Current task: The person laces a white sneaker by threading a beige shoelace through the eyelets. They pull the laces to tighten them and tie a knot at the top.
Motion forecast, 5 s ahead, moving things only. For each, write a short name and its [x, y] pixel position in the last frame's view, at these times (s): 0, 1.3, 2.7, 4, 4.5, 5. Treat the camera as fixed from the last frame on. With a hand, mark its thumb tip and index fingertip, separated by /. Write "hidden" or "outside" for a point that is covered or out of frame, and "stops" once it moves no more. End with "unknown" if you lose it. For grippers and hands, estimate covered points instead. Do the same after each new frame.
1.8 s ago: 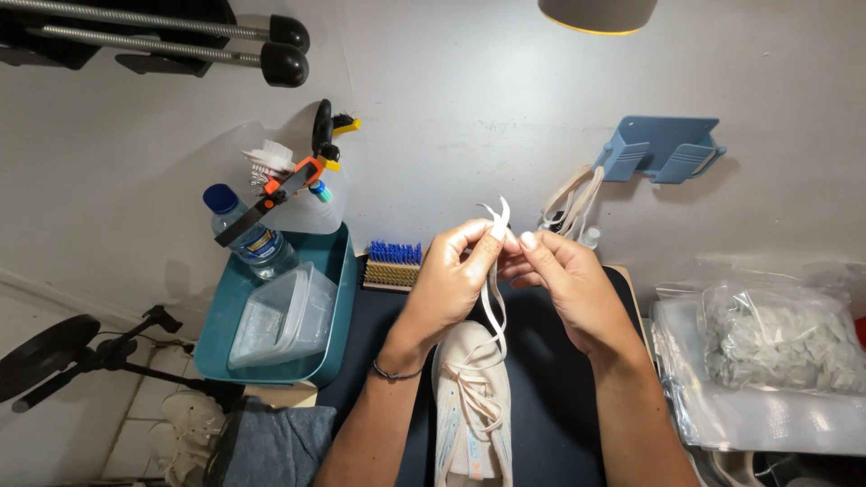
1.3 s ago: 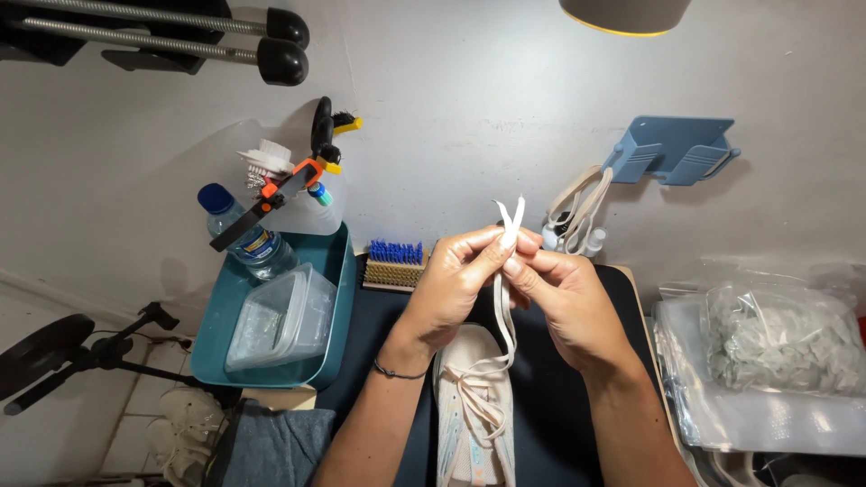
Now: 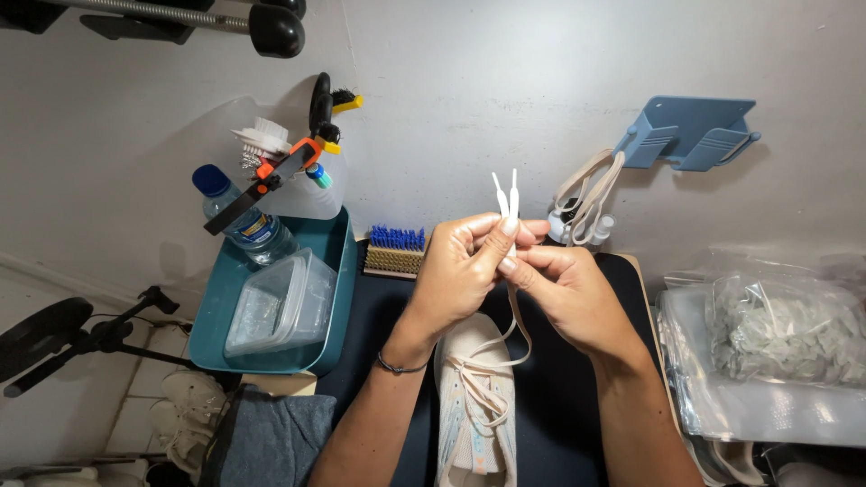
beige shoelace: [516, 314] [510, 309] [514, 278] [495, 257] [511, 272] [500, 268]
left hand: [522, 214]/[540, 233] [531, 241]/[536, 239] [522, 214]/[529, 215] [494, 201]/[502, 200] [529, 242]/[535, 239] [514, 223]/[520, 221]
right hand: [503, 259]/[484, 272] [510, 260]/[489, 272] [505, 270]/[488, 301] [485, 290]/[472, 314] [509, 252]/[491, 276] [486, 282]/[478, 315]

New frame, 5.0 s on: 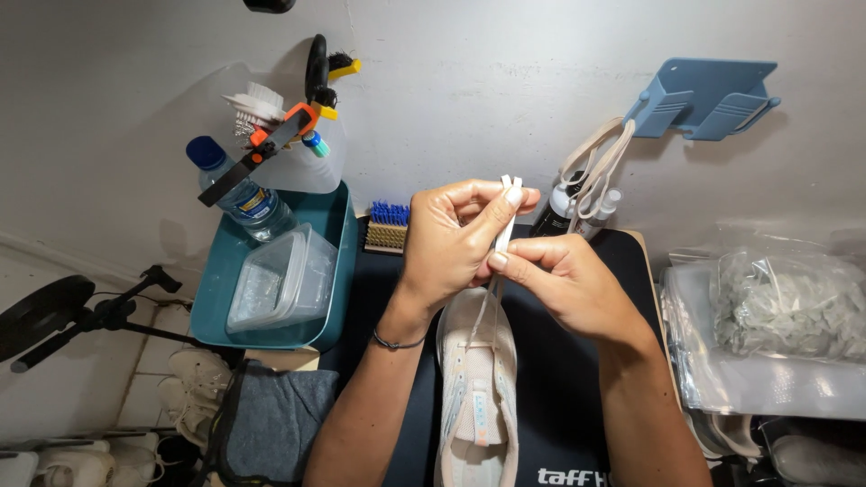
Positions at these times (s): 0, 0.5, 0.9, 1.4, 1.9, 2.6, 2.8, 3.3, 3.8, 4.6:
white sneaker: [478, 396] [478, 396] [478, 396] [481, 405] [473, 386] [465, 375] [463, 377] stops
beige shoelace: [503, 238] [501, 268] [514, 273] [548, 298] [575, 314] [584, 331] [572, 329] [540, 361] [540, 366] [547, 378]
left hand: [519, 191]/[525, 190] [514, 202]/[502, 263] [514, 306]/[510, 294] [495, 432]/[465, 340] [456, 367]/[483, 340] [526, 381]/[514, 388] [528, 400]/[517, 404] outside [578, 480]/[561, 473] [521, 385]/[530, 363]
right hand: [489, 253]/[481, 286] [495, 244]/[501, 285] [519, 240]/[504, 252] [577, 265]/[557, 269] [578, 341]/[565, 357] [606, 361]/[584, 359] [613, 310]/[596, 305] [570, 279]/[554, 283] [538, 332]/[552, 374] [589, 379]/[591, 411]

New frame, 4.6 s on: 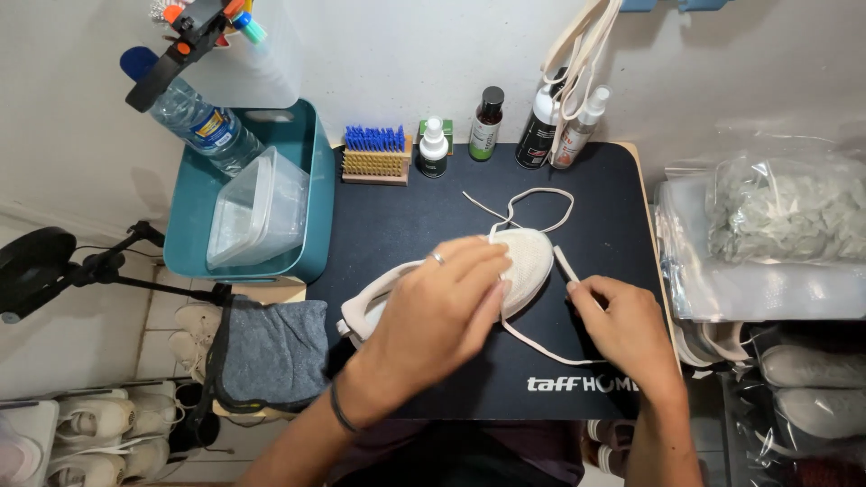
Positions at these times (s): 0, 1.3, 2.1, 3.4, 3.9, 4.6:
beige shoelace: [534, 291] [506, 253] [505, 273] [497, 276] [498, 291] [497, 292]
left hand: [500, 286]/[509, 264] [487, 220]/[499, 219] [506, 216]/[516, 230] [502, 224]/[509, 221] [500, 228]/[507, 224] [510, 235]/[519, 233]
right hand: [576, 287]/[579, 319] [519, 202]/[531, 195] [514, 315]/[528, 313] [507, 309]/[523, 327] [495, 293]/[509, 315] [509, 227]/[507, 222]

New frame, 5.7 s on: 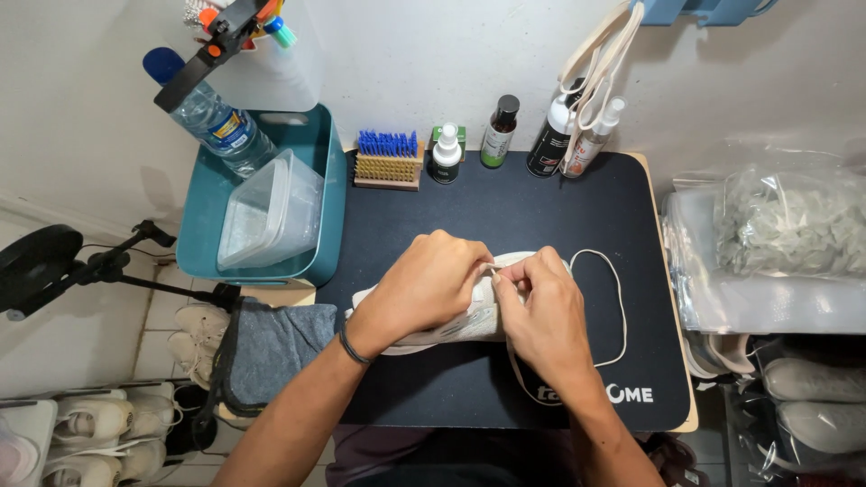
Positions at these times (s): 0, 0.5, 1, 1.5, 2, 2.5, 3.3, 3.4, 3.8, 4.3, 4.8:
beige shoelace: [514, 318] [523, 308] [516, 303] [509, 300] [501, 279] [506, 262] [490, 251] [487, 245] [501, 246] [495, 249] [493, 265]
left hand: [481, 263]/[483, 271] [484, 261]/[478, 287] [485, 251]/[476, 263] [489, 217]/[483, 223] [480, 207]/[470, 221] [491, 237]/[479, 249] [483, 223]/[476, 238] [481, 213]/[476, 226] [498, 262]/[486, 261] [497, 260]/[475, 252] [480, 264]/[466, 264]
right hand: [500, 279]/[503, 283] [497, 279]/[505, 286] [495, 277]/[505, 274] [499, 242]/[493, 246] [491, 239]/[490, 244] [512, 209]/[505, 207] [494, 247]/[492, 238] [487, 260]/[489, 259] [496, 224]/[490, 225] [513, 218]/[511, 212] [513, 285]/[520, 276]

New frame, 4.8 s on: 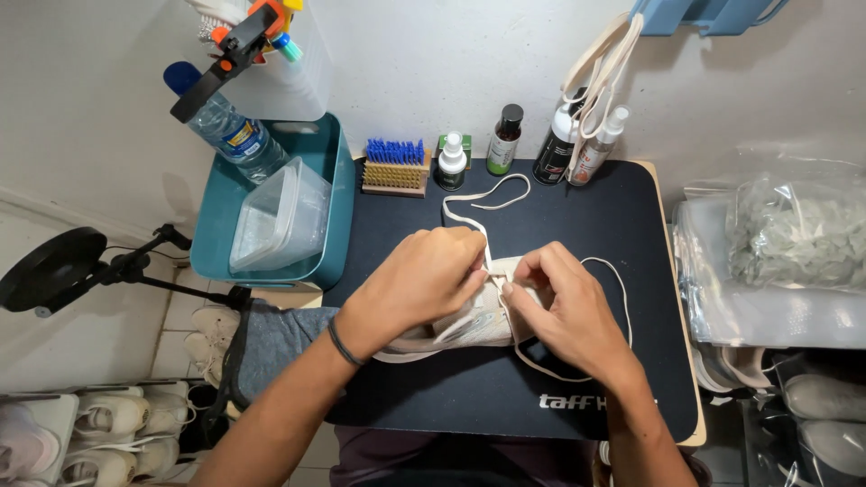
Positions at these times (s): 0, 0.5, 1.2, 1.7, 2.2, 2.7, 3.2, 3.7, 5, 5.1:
beige shoelace: [492, 271] [496, 280] [503, 288] [505, 283] [507, 274] [517, 258] stops
left hand: [480, 269]/[466, 269] [488, 330]/[490, 326] [508, 318]/[503, 324] [502, 304]/[503, 305] [508, 265]/[506, 282] [516, 277]/[524, 281] [508, 254]/[519, 262] [519, 283]/[523, 287] [509, 289]/[517, 293] [507, 286]/[515, 291]
right hand: [512, 291]/[520, 283] [507, 332]/[516, 344] [518, 309]/[511, 315] [525, 290]/[506, 290] [502, 295]/[501, 302] [529, 254]/[518, 265] [512, 279]/[513, 281] [534, 229]/[525, 235] [527, 235]/[525, 254] [498, 269]/[501, 274]

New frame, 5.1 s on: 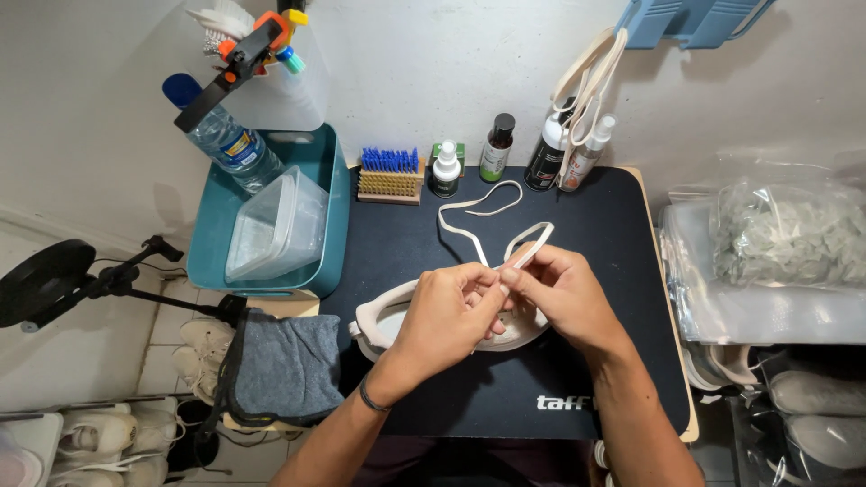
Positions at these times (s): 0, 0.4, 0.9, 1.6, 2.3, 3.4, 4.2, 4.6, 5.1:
beige shoelace: [513, 254] [509, 253] [510, 253] [504, 262] [502, 263] stops
left hand: [506, 287]/[513, 291] [507, 289]/[515, 292] [507, 289]/[515, 291] [494, 331]/[496, 304] [494, 327]/[483, 315] [491, 331]/[487, 306] [493, 328]/[493, 302] stops
right hand: [495, 271]/[498, 276] [512, 256]/[511, 269] [520, 250]/[515, 265] [500, 286]/[506, 285] [492, 303]/[510, 303] [509, 314]/[523, 319] [503, 333]/[512, 338] [509, 340]/[519, 335] [506, 340]/[521, 331]

